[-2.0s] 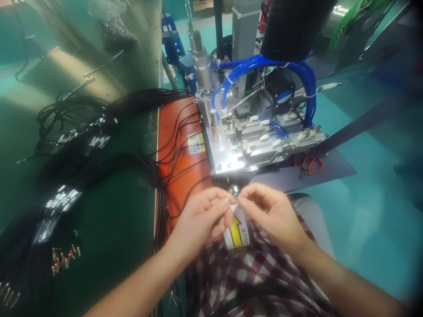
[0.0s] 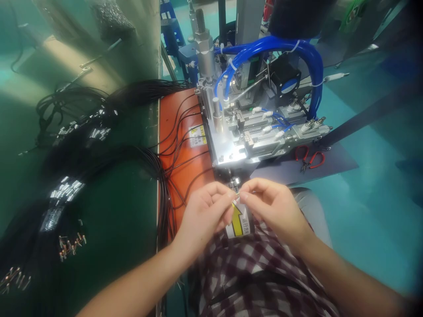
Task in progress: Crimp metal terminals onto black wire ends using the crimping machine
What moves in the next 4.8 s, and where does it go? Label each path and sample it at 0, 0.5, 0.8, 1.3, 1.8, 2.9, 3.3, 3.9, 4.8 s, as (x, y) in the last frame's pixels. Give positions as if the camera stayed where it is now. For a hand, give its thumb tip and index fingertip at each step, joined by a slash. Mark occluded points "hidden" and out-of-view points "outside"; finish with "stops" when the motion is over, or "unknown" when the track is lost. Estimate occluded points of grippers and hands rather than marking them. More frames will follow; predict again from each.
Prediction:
black cable with stripped wire ends: (231, 195) (233, 196) (235, 195) (235, 194) (233, 181) stops
left hand: (236, 193)/(230, 206) (237, 193)/(232, 207) (243, 198)/(239, 207) (236, 197)/(236, 201) (224, 190)/(234, 183) stops
right hand: (238, 195)/(243, 201) (240, 192)/(243, 201) (243, 193)/(249, 203) (248, 186)/(256, 198) (241, 176)/(246, 184) stops

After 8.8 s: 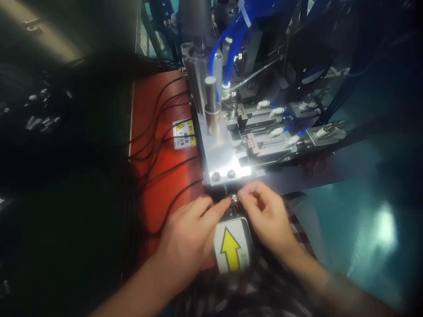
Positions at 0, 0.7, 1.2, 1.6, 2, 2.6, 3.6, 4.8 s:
right hand: (238, 191)/(241, 201) (236, 205)/(239, 213) (240, 199)/(244, 208) (240, 195)/(244, 206) (238, 191)/(244, 205) (238, 190)/(244, 205) (243, 191)/(245, 205) (239, 192)/(244, 205)

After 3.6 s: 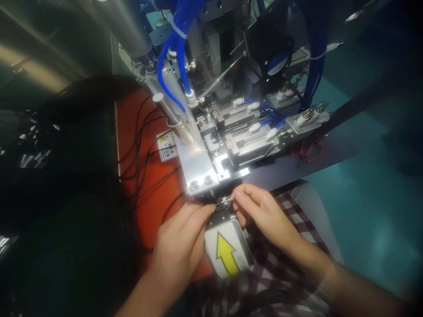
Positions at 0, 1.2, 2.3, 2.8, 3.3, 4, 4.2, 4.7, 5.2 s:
left hand: (204, 220)/(215, 210) (203, 221)/(214, 211) (198, 219)/(212, 213) stops

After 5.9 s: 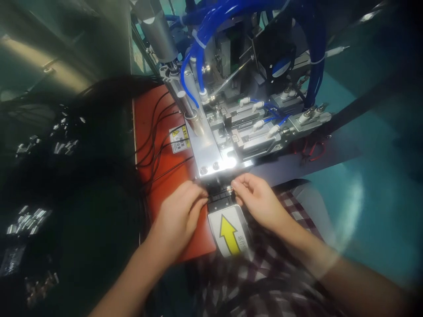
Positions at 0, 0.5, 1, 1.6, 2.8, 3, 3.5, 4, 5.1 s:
black cable with stripped wire ends: (211, 195) (196, 207) (198, 202) stops
left hand: (202, 199)/(207, 201) (174, 220)/(182, 217) (175, 224)/(185, 206) (179, 230)/(193, 202) (183, 226)/(190, 205) (183, 226)/(189, 204) (182, 228)/(190, 204) (179, 230)/(188, 205) (183, 228)/(188, 204)
right hand: (231, 183)/(237, 194) (232, 182)/(237, 194) (232, 183)/(237, 194) (231, 184)/(236, 194) (232, 184)/(236, 194) (230, 182)/(235, 195) (232, 184)/(238, 195) (241, 199)/(228, 195) (234, 183)/(240, 196)

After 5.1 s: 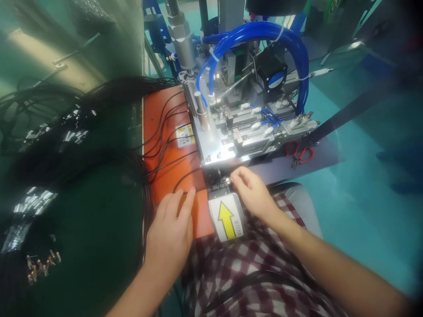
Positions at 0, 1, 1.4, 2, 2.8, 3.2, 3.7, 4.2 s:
black cable with stripped wire ends: (200, 190) (200, 189) (196, 189) (191, 171) (195, 172) (195, 171) (194, 172) (190, 174)
black cable with stripped wire ends: hidden hidden hidden (169, 270) (169, 270) (170, 266) (160, 269) (159, 261)
left hand: (185, 212)/(191, 192) (184, 211)/(190, 192) (185, 212)/(188, 193) (179, 195)/(189, 178) (180, 192)/(193, 179) (178, 192)/(193, 180) (177, 193)/(194, 182) (147, 169)/(135, 160)
right hand: (233, 174)/(237, 186) (244, 183)/(249, 195) (261, 207)/(268, 220) (250, 246)/(260, 254) (201, 285)/(203, 276) (163, 272)/(172, 279) (159, 274)/(171, 278) (159, 273)/(173, 280)

